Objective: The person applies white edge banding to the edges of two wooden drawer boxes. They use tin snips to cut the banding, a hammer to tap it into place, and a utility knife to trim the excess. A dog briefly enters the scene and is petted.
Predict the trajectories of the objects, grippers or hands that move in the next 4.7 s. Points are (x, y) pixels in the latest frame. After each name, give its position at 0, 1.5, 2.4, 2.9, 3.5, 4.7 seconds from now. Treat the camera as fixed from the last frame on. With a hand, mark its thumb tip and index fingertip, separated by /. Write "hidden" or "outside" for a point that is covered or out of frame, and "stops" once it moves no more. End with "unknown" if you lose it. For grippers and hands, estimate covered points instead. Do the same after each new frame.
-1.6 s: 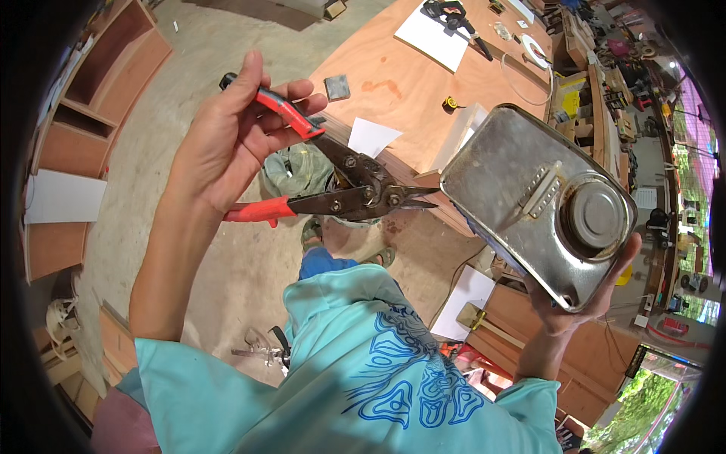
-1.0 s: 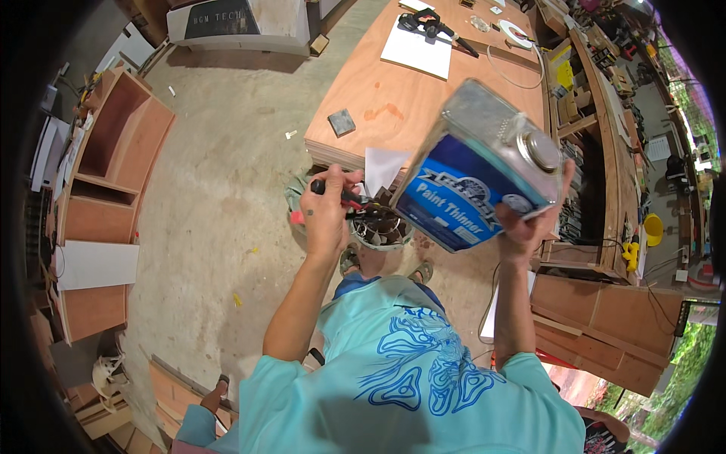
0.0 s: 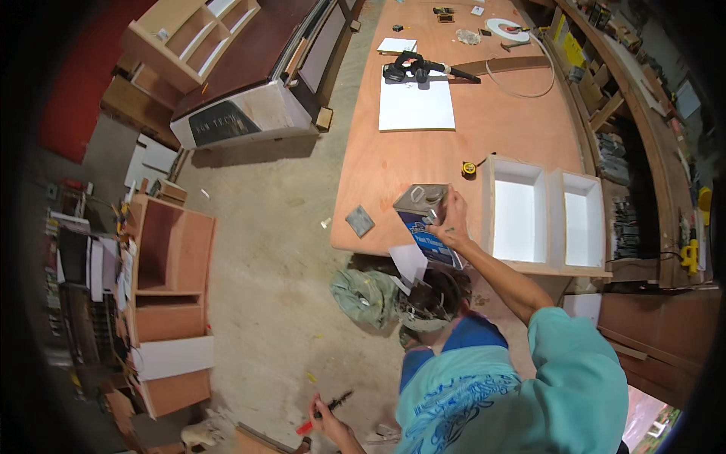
red-handled tin snips: (327, 410) (459, 342) (539, 389) (568, 389) (596, 340) (682, 303)
metal paint thinner can: (431, 222) (406, 192) stops
left hand: (317, 403)/(313, 399) (468, 379)/(478, 367) (549, 404)/(546, 384) (572, 406)/(571, 394) (598, 340)/(596, 329) (682, 318)/(674, 319)
right hand: (429, 227)/(452, 185) (474, 346)/(436, 359) (524, 417)/(545, 397) (552, 412)/(555, 401) (577, 362)/(583, 351) (675, 326)/(673, 321)

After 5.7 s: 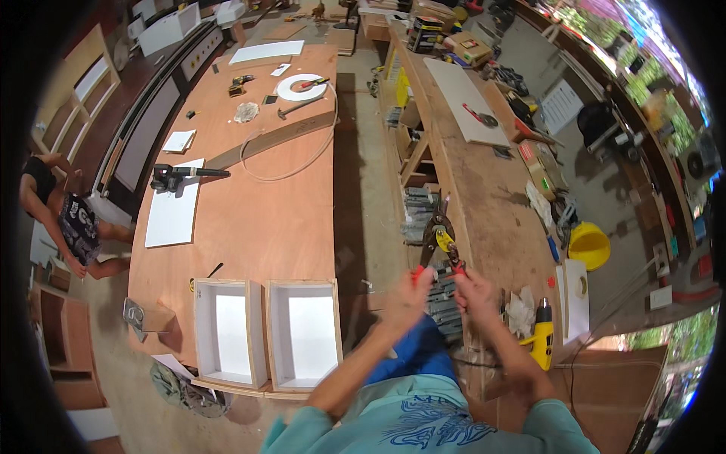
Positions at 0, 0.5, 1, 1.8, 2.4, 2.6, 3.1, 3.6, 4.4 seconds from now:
red-handled tin snips: (439, 246) (352, 156) (298, 118) (267, 97) (249, 92) (245, 92) (239, 111) (230, 134) (239, 136)
left hand: (429, 270)/(421, 280) (342, 172)/(347, 190) (297, 135)/(305, 154) (269, 107)/(277, 118) (260, 94)/(262, 103) (254, 94)/(256, 104) (254, 120)/(260, 130) (248, 136)/(259, 144) (258, 142)/(272, 144)
right hand: (448, 280)/(440, 278) (373, 167)/(370, 175) (323, 123)/(317, 130) (290, 98)/(288, 106) (269, 88)/(262, 94) (263, 99)/(261, 102) (266, 114)/(265, 126) (260, 136)/(266, 141) (268, 130)/(272, 138)

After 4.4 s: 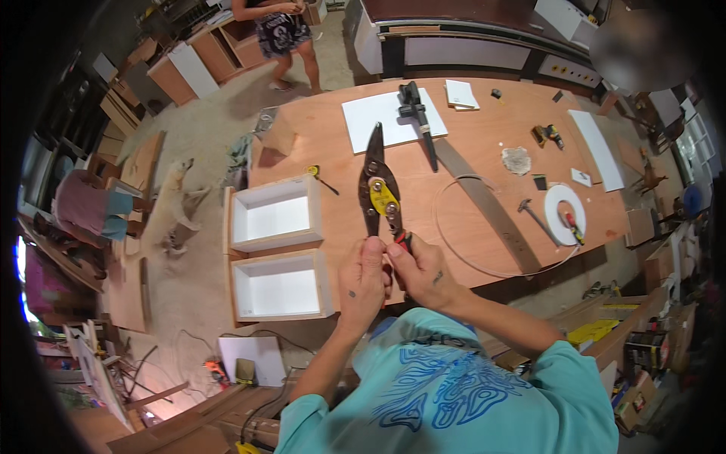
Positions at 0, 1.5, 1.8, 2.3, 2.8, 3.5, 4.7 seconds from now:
red-handled tin snips: (382, 210) (334, 286) (345, 260) (346, 277) (360, 275) (372, 272) (388, 300)
left hand: (374, 242)/(387, 258) (397, 305)/(379, 258) (385, 271)/(380, 253) (370, 304)/(373, 278) (376, 296)/(372, 291) (333, 296)/(343, 285) (257, 311)/(294, 347)
right hand: (392, 251)/(395, 256) (387, 293)/(389, 270) (383, 280)/(384, 262) (368, 315)/(374, 302) (381, 318)/(384, 299) (415, 306)/(407, 314) (445, 364)/(437, 307)

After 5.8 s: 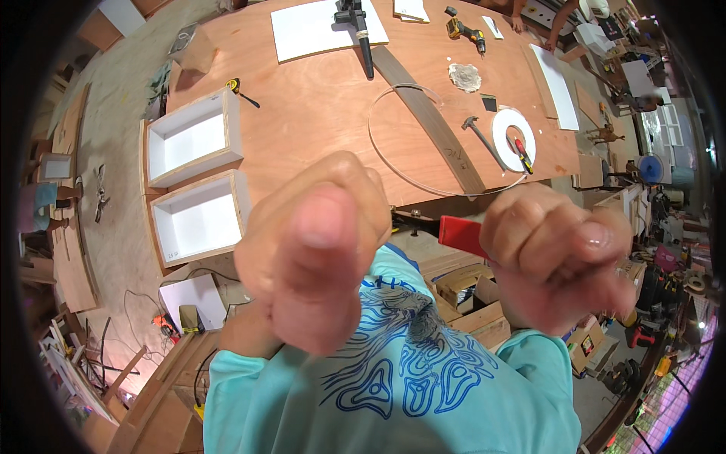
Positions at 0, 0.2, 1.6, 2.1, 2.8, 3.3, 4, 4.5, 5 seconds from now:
red-handled tin snips: (429, 227) hidden (334, 232) (348, 274) (299, 260) (296, 304) (494, 162) (551, 188) (440, 110)
left hand: (358, 232)/(368, 276) (411, 207)/(405, 243) (157, 157)/(202, 159) (247, 278)/(276, 290) (246, 260)/(258, 263) (187, 325)/(244, 280) (154, 224)/(156, 218) (442, 224)/(453, 217) (457, 145)/(450, 125)
right hand: (620, 330)/(601, 235) (545, 301)/(479, 232) (545, 382)/(511, 297) (435, 368)/(379, 287) (306, 327)/(291, 335) (267, 335)/(199, 224) (554, 118)/(544, 131) (632, 249)/(614, 239) (471, 186)/(479, 147)

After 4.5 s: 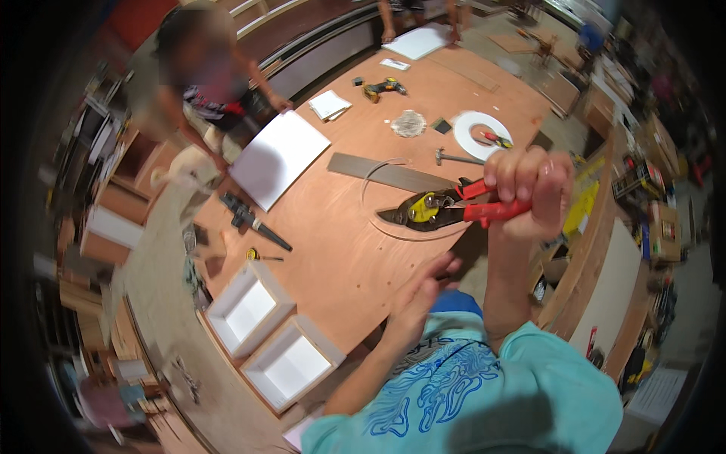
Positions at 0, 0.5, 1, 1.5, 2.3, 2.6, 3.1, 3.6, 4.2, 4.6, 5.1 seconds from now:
red-handled tin snips: (448, 207) (381, 197) (435, 207) (421, 220) (454, 193) (458, 200) (464, 203) (468, 202) (480, 214) (485, 219) (486, 209)
left hand: (422, 277)/(439, 261) (408, 210)/(397, 199) (458, 217)/(439, 216) (449, 245)/(433, 239) (483, 209)/(461, 202) (485, 217)/(462, 212) (489, 215)/(476, 214) (493, 214)/(483, 214) (476, 215)/(462, 218) (464, 210)/(466, 222) (480, 213)/(469, 210)
right hand: (555, 175)/(539, 181) (440, 228)/(427, 196) (477, 233)/(448, 212) (474, 224)/(448, 218) (492, 188)/(467, 213) (493, 204)/(473, 221) (496, 195)/(492, 227) (491, 188)/(495, 220) (518, 207)/(505, 229) (519, 204)/(511, 233) (521, 203)/(511, 227)

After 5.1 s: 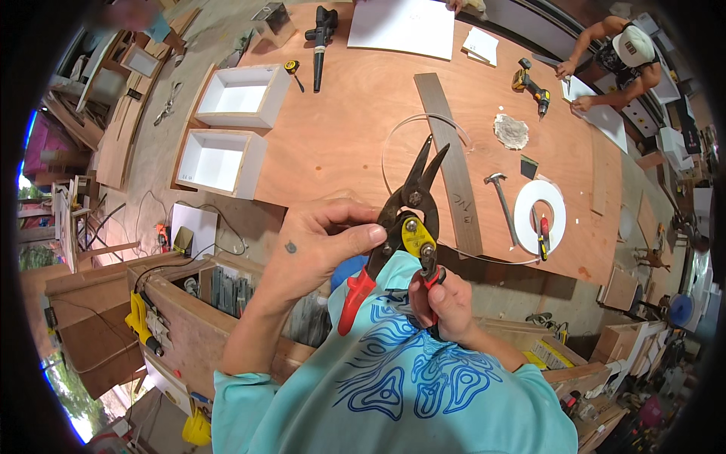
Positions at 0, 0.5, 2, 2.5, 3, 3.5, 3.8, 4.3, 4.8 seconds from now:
red-handled tin snips: (404, 241) (397, 227) (432, 188) (410, 177) (389, 197) (385, 209) (373, 215) (361, 247) (370, 218)
left hand: (380, 232)/(385, 218) (391, 268)/(386, 190) (394, 235)/(375, 209) (348, 234)/(353, 215) (366, 282)/(370, 297) (330, 232)/(338, 231) (370, 250)/(376, 250) (345, 262)/(339, 261) (358, 237)/(345, 240)
right hand: (440, 289)/(410, 288) (393, 291)/(410, 259) (411, 240)/(402, 199) (471, 245)/(400, 192) (388, 229)/(370, 244) (425, 190)/(389, 221) (454, 204)/(444, 208) (460, 303)/(460, 307) (495, 212)/(501, 210)

